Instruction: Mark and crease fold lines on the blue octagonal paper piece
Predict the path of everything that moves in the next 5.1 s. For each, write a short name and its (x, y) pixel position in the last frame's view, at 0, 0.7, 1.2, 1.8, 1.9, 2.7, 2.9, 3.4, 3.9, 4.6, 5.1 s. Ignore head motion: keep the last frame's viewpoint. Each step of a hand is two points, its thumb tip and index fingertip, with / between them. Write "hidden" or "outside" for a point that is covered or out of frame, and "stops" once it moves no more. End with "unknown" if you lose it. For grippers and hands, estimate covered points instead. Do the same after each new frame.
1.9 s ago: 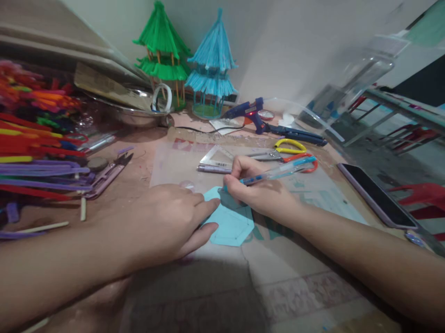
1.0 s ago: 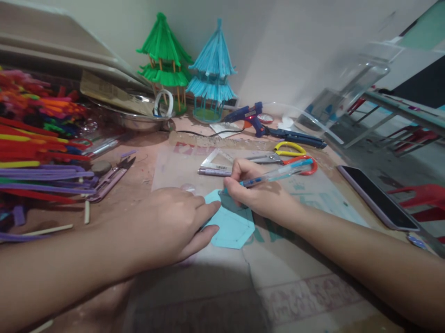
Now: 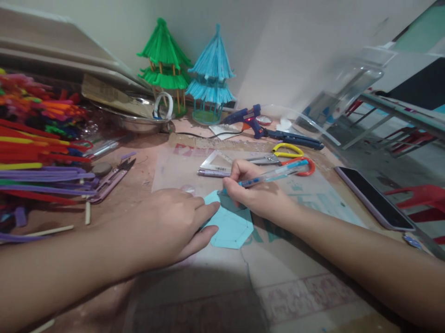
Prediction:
blue and clear pen: (268, 176) (271, 210) (261, 210) (291, 198) (295, 176) (265, 179) (265, 178) (264, 177) stops
left hand: (211, 226)/(207, 214) (209, 224)/(210, 210) (210, 229)/(208, 215) (208, 226)/(210, 213) (209, 227)/(208, 213) (212, 229)/(208, 204) (212, 228)/(208, 204) (211, 227)/(205, 208) stops
right hand: (220, 181)/(235, 185) (238, 189)/(239, 195) (231, 198)/(231, 195) (233, 180)/(232, 189) (236, 161)/(226, 177) (220, 184)/(231, 189) stops

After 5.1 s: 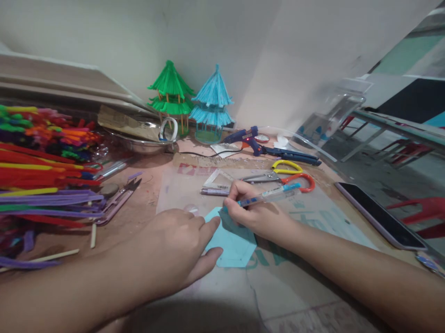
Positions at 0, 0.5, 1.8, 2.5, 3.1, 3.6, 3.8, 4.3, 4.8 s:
blue and clear pen: (264, 197) (281, 221) (297, 206) (272, 196) (272, 197) (271, 197) (270, 198) (270, 198) (281, 188)
left hand: (214, 246)/(211, 227) (223, 256)/(205, 264) (216, 253)/(217, 226) (217, 250)/(213, 231) (217, 252)/(213, 233) (216, 253)/(213, 235) (216, 252)/(211, 234) (215, 251)/(212, 237) (212, 234)/(210, 223)
right hand: (224, 201)/(234, 206) (234, 204)/(231, 207) (235, 194)/(222, 200) (231, 203)/(238, 208) (229, 203)/(238, 208) (229, 204)/(237, 208) (229, 204)/(238, 209) (229, 205)/(237, 209) (236, 184)/(241, 193)

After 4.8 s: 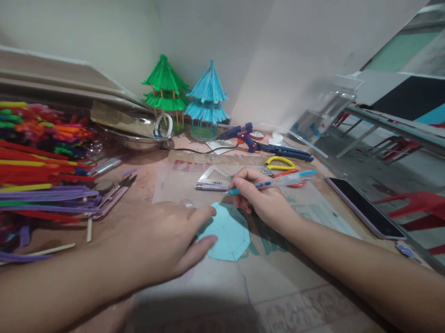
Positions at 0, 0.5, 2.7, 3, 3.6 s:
blue and clear pen: (271, 183) (402, 188) (242, 175) stops
left hand: (205, 228)/(204, 218) (191, 197)/(190, 197) (67, 89)/(61, 73) (68, 81)/(66, 67) (46, 54)/(41, 39)
right hand: (228, 180)/(234, 189) (282, 162)/(286, 151) (247, 207)/(256, 226) (231, 209)/(240, 226) unknown

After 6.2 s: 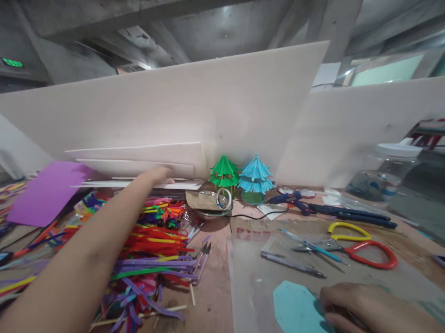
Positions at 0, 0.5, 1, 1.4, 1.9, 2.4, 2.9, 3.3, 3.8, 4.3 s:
small glossy white foam board: (149, 172) (173, 158) (247, 50) (304, 212) (402, 267) outside outside outside outside outside
left hand: (176, 177)/(175, 171) (185, 149)/(180, 142) unknown

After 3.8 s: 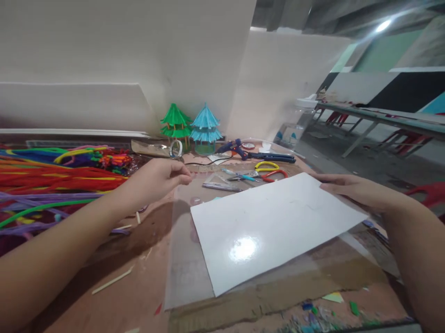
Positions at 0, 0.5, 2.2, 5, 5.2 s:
small glossy white foam board: (283, 188) (261, 235) stops
left hand: (191, 176)/(186, 183) (199, 195)/(189, 198) (231, 236)/(228, 232) unknown

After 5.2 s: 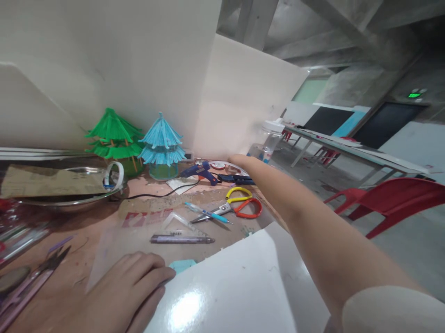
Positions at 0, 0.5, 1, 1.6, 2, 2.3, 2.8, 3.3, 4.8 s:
crumpled white tissue: hidden (246, 121) hidden outside outside outside hidden hidden outside
right hand: (218, 158)/(218, 155) (246, 112)/(243, 109) outside outside outside outside outside outside outside/(246, 308)

